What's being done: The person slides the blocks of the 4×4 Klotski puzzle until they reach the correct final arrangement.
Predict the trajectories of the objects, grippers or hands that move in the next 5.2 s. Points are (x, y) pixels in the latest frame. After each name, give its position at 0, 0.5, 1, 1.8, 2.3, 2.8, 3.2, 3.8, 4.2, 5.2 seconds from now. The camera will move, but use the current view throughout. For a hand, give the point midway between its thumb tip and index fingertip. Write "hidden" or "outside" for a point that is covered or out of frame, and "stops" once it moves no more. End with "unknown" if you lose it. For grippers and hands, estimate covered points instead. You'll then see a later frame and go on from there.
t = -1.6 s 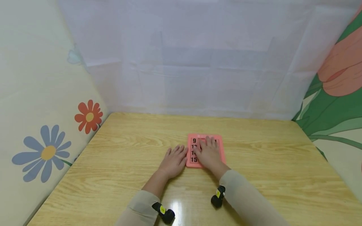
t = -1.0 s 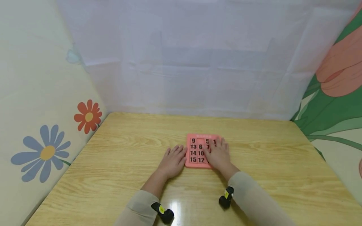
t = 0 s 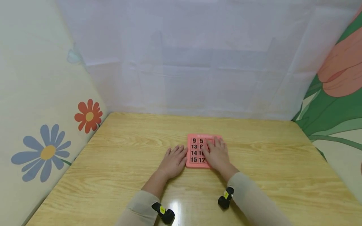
right hand: (193, 142) (203, 143) (198, 143) (204, 153) (204, 153) (202, 148) (202, 147) (201, 141) (206, 147) (205, 152)

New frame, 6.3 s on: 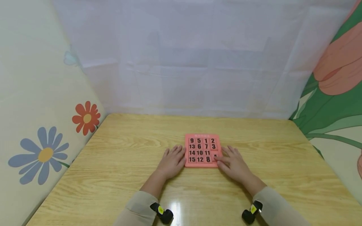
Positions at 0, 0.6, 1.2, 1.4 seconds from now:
right hand: (203, 159) (203, 160) (197, 160) (192, 163)

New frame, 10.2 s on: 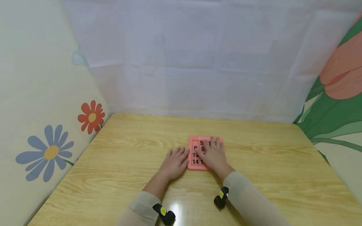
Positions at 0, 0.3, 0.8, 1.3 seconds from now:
right hand: (188, 143) (183, 143) (194, 142) (204, 143)

